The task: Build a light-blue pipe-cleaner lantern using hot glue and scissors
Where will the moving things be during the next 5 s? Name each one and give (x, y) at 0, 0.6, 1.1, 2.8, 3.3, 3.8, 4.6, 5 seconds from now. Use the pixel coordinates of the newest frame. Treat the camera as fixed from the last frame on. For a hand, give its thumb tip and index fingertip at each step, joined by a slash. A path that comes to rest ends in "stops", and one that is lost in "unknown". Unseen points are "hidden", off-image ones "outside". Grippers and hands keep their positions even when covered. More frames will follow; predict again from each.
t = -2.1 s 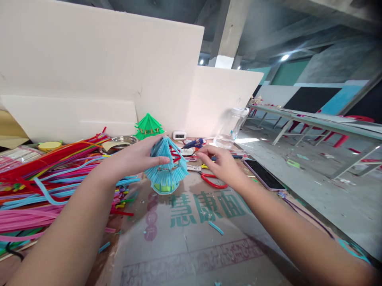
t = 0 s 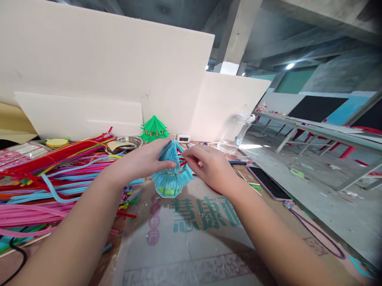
long light-blue pipe cleaner: hidden hidden hidden (122, 185) (130, 187) (146, 104) (264, 129) (227, 173)
left hand: (178, 164)/(177, 146) (179, 164)/(178, 146) (178, 164)/(176, 141) (154, 147)/(151, 148) (135, 182)/(136, 182) (153, 111)/(152, 113) (192, 159)/(189, 171) (198, 150)/(194, 160)
right hand: (188, 158)/(184, 160) (189, 157)/(186, 160) (195, 154)/(191, 156) (203, 177)/(201, 178) (202, 183)/(202, 186) (205, 171)/(204, 174) (256, 120)/(237, 139) (230, 133)/(221, 154)

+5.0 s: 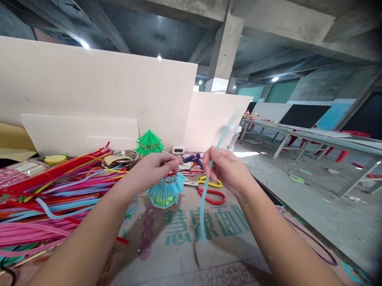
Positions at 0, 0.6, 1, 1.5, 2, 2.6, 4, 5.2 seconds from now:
long light-blue pipe cleaner: (207, 181) (195, 210) (198, 211) (197, 212) (202, 209) (205, 226) (211, 238) (200, 221)
left hand: (183, 162)/(182, 171) (180, 158)/(176, 165) (180, 157)/(177, 163) (174, 155)/(174, 159) (165, 144)/(164, 149) (166, 152)/(167, 150) (166, 155)/(167, 155) (169, 157)/(172, 157)
right hand: (208, 146)/(204, 164) (178, 173)/(176, 180) (177, 174)/(175, 181) (179, 172)/(177, 175) (186, 164)/(189, 169) (197, 168)/(197, 171) (185, 199)/(183, 197) (184, 175)/(180, 176)

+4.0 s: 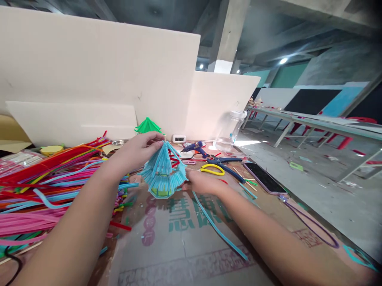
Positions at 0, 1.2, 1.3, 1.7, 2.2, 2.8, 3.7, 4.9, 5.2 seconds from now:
long light-blue pipe cleaner: (213, 224) (202, 209) (202, 209) (202, 209) (210, 223) stops
scissors with red and yellow handles: (204, 168) (204, 168) (204, 168) (204, 168) (204, 168) (204, 168) (210, 159) (207, 159) (200, 175)
right hand: (187, 187)/(185, 186) (186, 163)/(182, 164) (186, 163)/(182, 165) (185, 163)/(182, 165) (196, 152)/(192, 152) (211, 172)/(204, 166) (204, 169)/(208, 154) (203, 166)/(204, 158) (208, 181)/(200, 174)

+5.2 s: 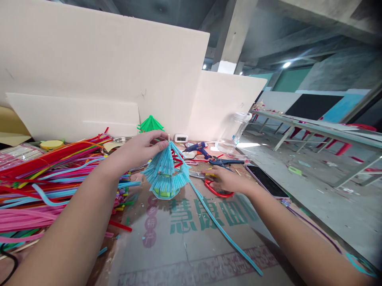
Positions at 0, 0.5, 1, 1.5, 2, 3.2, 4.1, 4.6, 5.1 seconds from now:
light-blue pipe-cleaner lantern: (167, 171) (167, 171) (167, 171) (167, 172) (171, 172) (175, 173) stops
small metal snips: hidden hidden (195, 159) (210, 153) (194, 154) (190, 164) stops
left hand: (170, 143)/(170, 142) (171, 143)/(172, 143) (171, 142)/(172, 143) (171, 143)/(172, 143) (174, 145)/(177, 144) (180, 149)/(183, 147) stops
right hand: (210, 183)/(202, 175) (192, 165)/(190, 163) (199, 163)/(194, 154) (210, 148)/(204, 157) (196, 157)/(190, 146) (192, 166)/(191, 163) stops

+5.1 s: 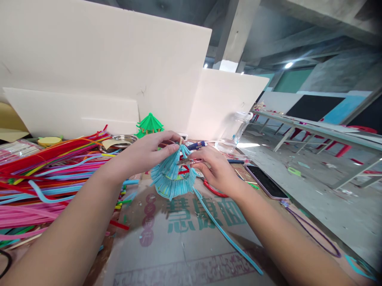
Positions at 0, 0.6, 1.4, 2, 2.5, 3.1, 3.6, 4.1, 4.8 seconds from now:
small metal snips: (189, 162) (187, 160) (190, 159) (190, 161) (190, 160) (204, 157) hidden hidden hidden
left hand: (180, 147)/(182, 145) (179, 144)/(181, 143) (182, 170)/(184, 142) (184, 170)/(184, 143) (183, 171)/(184, 144) (177, 146)/(177, 136) (178, 145)/(177, 139) (183, 148)/(186, 143) (177, 144)/(178, 143)
right hand: (192, 165)/(189, 161) (195, 163)/(188, 159) (194, 162)/(190, 160) (194, 161)/(190, 157) (193, 162)/(190, 159) (209, 156)/(203, 152) (198, 163)/(200, 166) (187, 166)/(184, 167) (227, 140)/(227, 146)

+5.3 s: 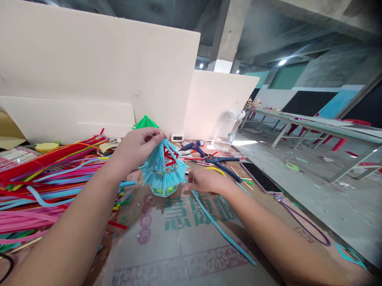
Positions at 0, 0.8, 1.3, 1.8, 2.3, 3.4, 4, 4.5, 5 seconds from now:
long light-blue pipe cleaner: (217, 226) (197, 178) (194, 217) (197, 202) (196, 205) (190, 197) (217, 172) (243, 163) (202, 190)
left hand: (165, 136)/(166, 139) (163, 135)/(163, 139) (176, 140)/(174, 143) (187, 167)/(183, 168) (185, 159)/(182, 162) (195, 172)/(183, 181) (134, 117)/(131, 131) (116, 122)/(115, 127) (157, 127)/(156, 133)
right hand: (187, 188)/(194, 186) (188, 154)/(188, 157) (173, 165)/(176, 172) (186, 152)/(180, 159) (180, 158)/(184, 159) (187, 153)/(187, 150) (209, 135)/(208, 136) (231, 123)/(228, 130) (183, 154)/(186, 163)

